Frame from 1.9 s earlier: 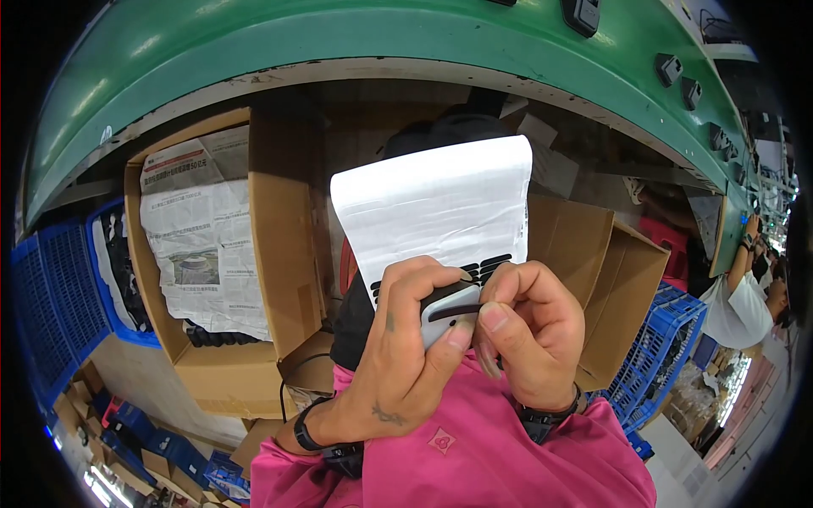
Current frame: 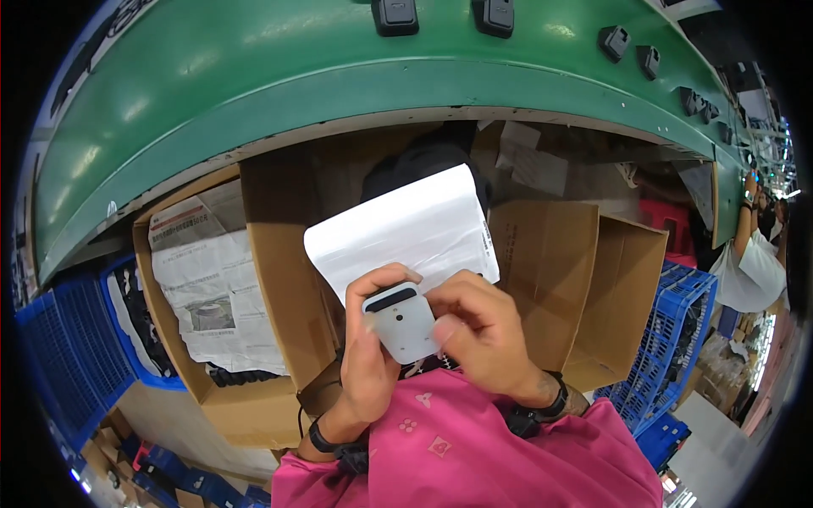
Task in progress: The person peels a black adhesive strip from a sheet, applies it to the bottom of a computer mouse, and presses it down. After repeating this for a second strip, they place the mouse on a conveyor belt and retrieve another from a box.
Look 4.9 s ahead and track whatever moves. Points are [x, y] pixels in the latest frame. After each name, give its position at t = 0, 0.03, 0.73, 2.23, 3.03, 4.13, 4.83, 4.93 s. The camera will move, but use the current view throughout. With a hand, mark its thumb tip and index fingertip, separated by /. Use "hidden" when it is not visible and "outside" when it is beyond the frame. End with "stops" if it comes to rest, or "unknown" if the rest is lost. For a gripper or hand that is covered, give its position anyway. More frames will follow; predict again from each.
black mouse-like device with grey base: [401, 323] [405, 322] [322, 304] [362, 332] [401, 318] [460, 331] [456, 323] [457, 321]
black adhesive strip: hidden hidden hidden hidden [515, 246] [466, 320] [459, 314] [459, 314]
left hand: [370, 321]/[398, 273] [368, 324]/[399, 273] [324, 302]/[330, 270] [355, 336]/[372, 291] [403, 321]/[403, 273] [467, 341]/[459, 279] stops
right hand: [440, 320]/[438, 304] [435, 327]/[435, 306] [443, 314]/[440, 285] [426, 282]/[431, 279] [535, 261]/[529, 267] [496, 319]/[502, 319] [487, 315]/[496, 313] [486, 314]/[495, 313]

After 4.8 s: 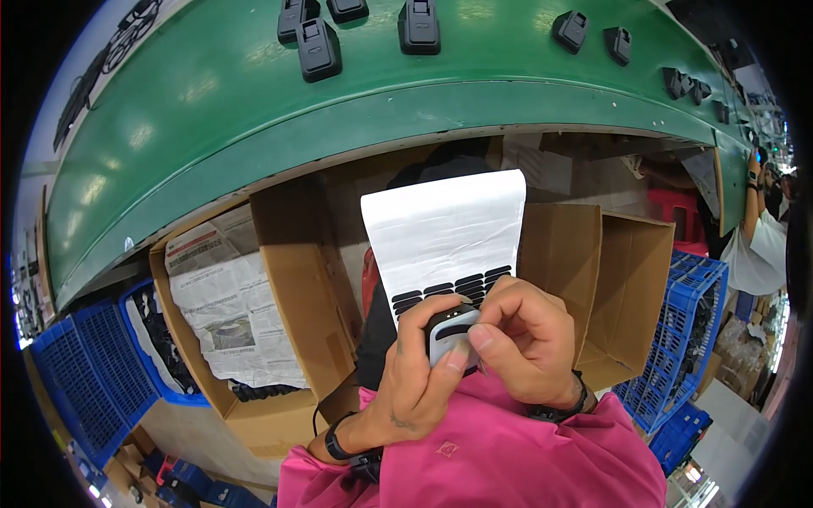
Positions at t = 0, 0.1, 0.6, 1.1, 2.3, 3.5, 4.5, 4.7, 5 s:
black mouse-like device with grey base: [452, 338] [454, 336] [449, 339] [448, 337] [448, 338] [444, 332] [404, 315] [377, 318] [294, 286]
black adhesive strip: [453, 330] [454, 330] [449, 330] [451, 327] [449, 326] [445, 319] [406, 294] [383, 299] hidden
left hand: [460, 352]/[452, 296] [458, 352]/[451, 296] [445, 352]/[444, 295] [445, 348]/[445, 294] [448, 346]/[448, 295] [440, 339]/[444, 293] [389, 316]/[407, 269] [376, 308]/[406, 278] [269, 273]/[296, 260]
right hand: [479, 330]/[488, 328] [479, 329]/[487, 327] [472, 326]/[482, 326] [479, 328]/[484, 327] [473, 327]/[482, 326] [466, 317]/[477, 314] [479, 286]/[486, 288] [473, 285]/[477, 289] [552, 214]/[551, 227]

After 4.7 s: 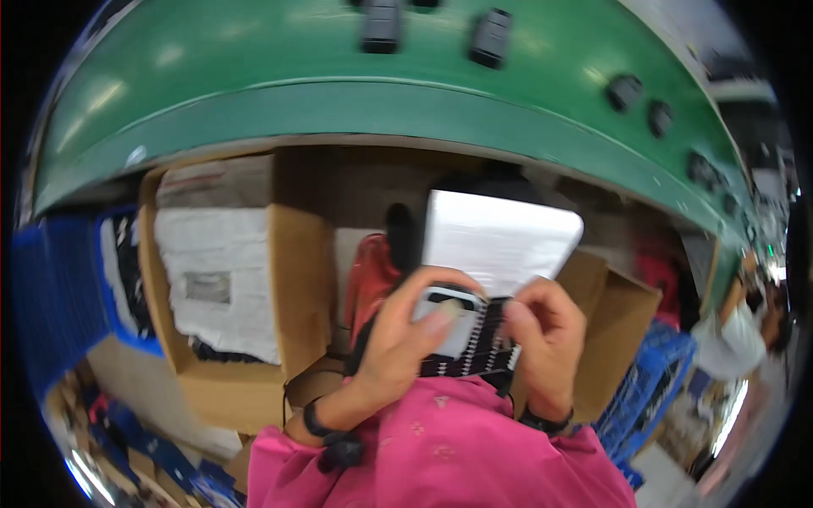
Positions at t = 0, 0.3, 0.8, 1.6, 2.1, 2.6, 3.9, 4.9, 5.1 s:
black mouse-like device with grey base: [446, 319] [334, 257] [269, 178] [300, 166] [283, 168] hidden hidden hidden hidden
black mouse-like device with grey base: [381, 25] [381, 25] [381, 25] [381, 25] [375, 21] [409, 320] [479, 316] [502, 352] [502, 351]
black adhesive strip: hidden hidden hidden hidden hidden hidden [547, 333] [511, 350] [511, 349]
left hand: [455, 309]/[469, 284] [310, 235]/[340, 230] [281, 172]/[275, 174] [297, 176]/[296, 168] [290, 188]/[282, 163] [351, 352]/[341, 231] [489, 335]/[491, 280] [512, 373]/[515, 317] [513, 373]/[516, 318]
right hand: [518, 306]/[520, 310] [589, 261]/[583, 272] [603, 265]/[600, 278] [584, 258]/[583, 264] [391, 38]/[432, 8] [448, 335]/[421, 267] [561, 340]/[561, 338] [541, 353]/[540, 344] [540, 353]/[539, 345]

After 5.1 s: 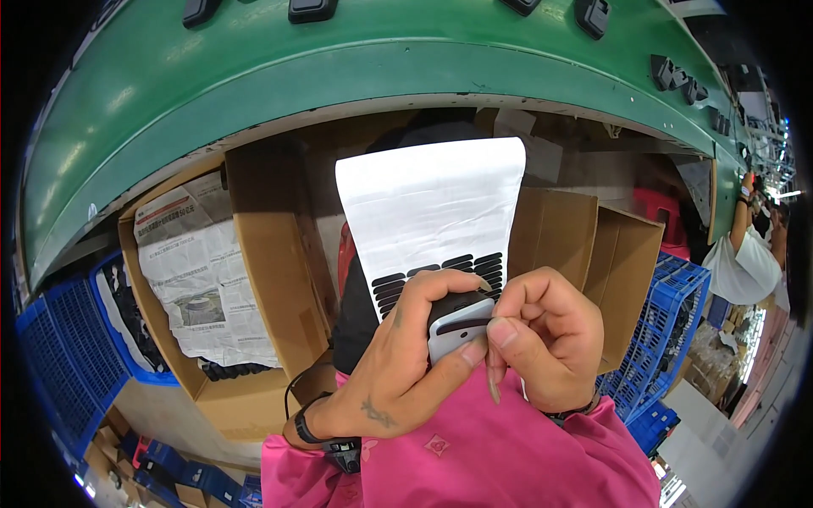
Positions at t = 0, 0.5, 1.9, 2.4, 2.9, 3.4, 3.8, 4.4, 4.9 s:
black mouse-like device with grey base: [459, 326] [453, 326] [379, 324] [385, 290] [426, 321] [432, 321] stops
black adhesive strip: hidden hidden hidden hidden [430, 336] [432, 325] [432, 323] [426, 320] [425, 318]
left hand: [477, 350]/[471, 283] [473, 349]/[465, 282] [372, 330]/[395, 287] [392, 323]/[376, 255] [438, 355]/[418, 280] [441, 352]/[426, 280] [442, 351]/[428, 281] [439, 349]/[425, 279] [436, 347]/[423, 279]
right hand: [500, 324]/[499, 313] [492, 323]/[495, 311] [448, 296]/[449, 272] [443, 284]/[450, 277] [464, 335]/[469, 325] [466, 325]/[467, 315] [464, 321]/[465, 312] [458, 315]/[463, 313] [456, 310]/[462, 309]

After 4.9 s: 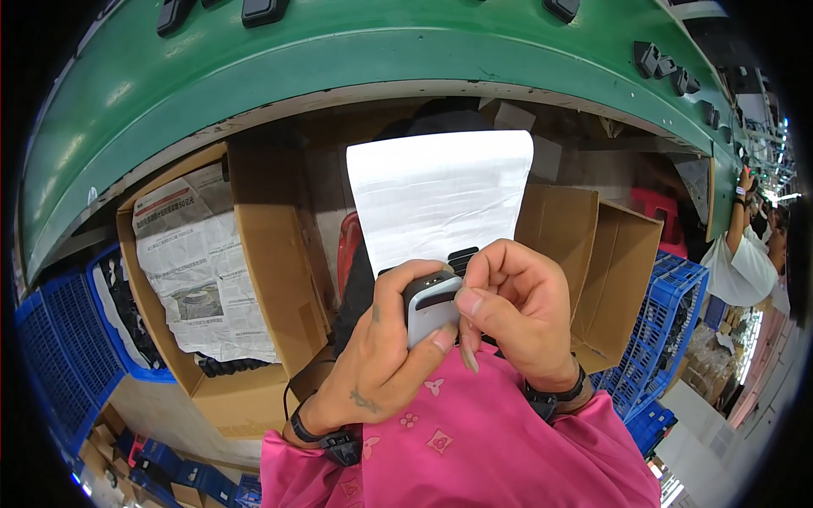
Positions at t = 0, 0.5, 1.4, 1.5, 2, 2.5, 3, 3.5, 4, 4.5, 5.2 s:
black mouse-like device with grey base: [432, 309] [427, 310] [362, 288] [312, 282] [207, 195] hidden hidden hidden hidden hidden [224, 164]
black mouse-like device with grey base: [174, 14] [174, 14] [174, 14] [174, 14] [174, 14] [174, 14] outside outside outside outside [459, 246]
black mouse-like device with grey base: [264, 10] [264, 10] [264, 10] [264, 10] [264, 10] [264, 10] outside outside outside outside outside
black mouse-like device with grey base: outside outside outside outside outside outside outside outside [599, 15] [589, 11] [589, 11]
black mouse-like device with grey base: [561, 8] [561, 8] [561, 8] [561, 8] [561, 8] [561, 8] [561, 8] outside [611, 21] stops
black adhesive strip: [436, 300] [431, 299] [389, 270] [352, 264] hidden hidden hidden hidden hidden hidden hidden
left hand: [446, 331]/[433, 262] [444, 332]/[427, 263] [398, 301]/[403, 250] [375, 272]/[386, 255] [221, 186]/[222, 192] [242, 178]/[240, 169] outside outside [393, 5]/outside outside [438, 260]/[411, 186]
right hand: [468, 291]/[474, 291] [462, 294]/[463, 290] [500, 228]/[525, 248] [532, 202]/[550, 226] [566, 199]/[573, 214] [565, 204]/[570, 218] [222, 55]/outside outside [537, 2]/outside outside [473, 263]/[481, 252]

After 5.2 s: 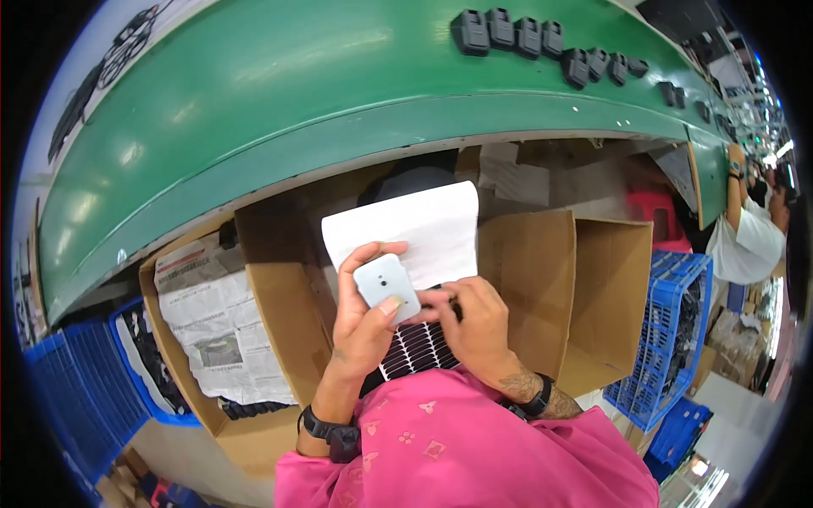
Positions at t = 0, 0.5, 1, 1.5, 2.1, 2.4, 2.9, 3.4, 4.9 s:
black mouse-like device with grey base: [386, 288] [419, 335] [436, 340] [438, 341] [433, 340] [425, 334] [436, 364] [349, 346] [429, 359]
black adhesive strip: hidden [445, 332] [439, 331] [439, 332] [437, 336] [424, 318] hidden hidden hidden
left hand: [396, 300]/[373, 242] [429, 350]/[413, 291] [443, 358]/[436, 304] [443, 358]/[440, 305] [444, 363]/[435, 309] [433, 354]/[424, 300] [422, 402]/[418, 317] [343, 344]/[360, 323] [441, 372]/[422, 313]
right hand: [446, 299]/[451, 288] [476, 325]/[477, 324] [471, 328]/[470, 320] [471, 329]/[470, 320] [462, 327]/[473, 322] [468, 306]/[482, 308] [458, 378]/[464, 351] [406, 319]/[398, 293] [458, 351]/[466, 344]

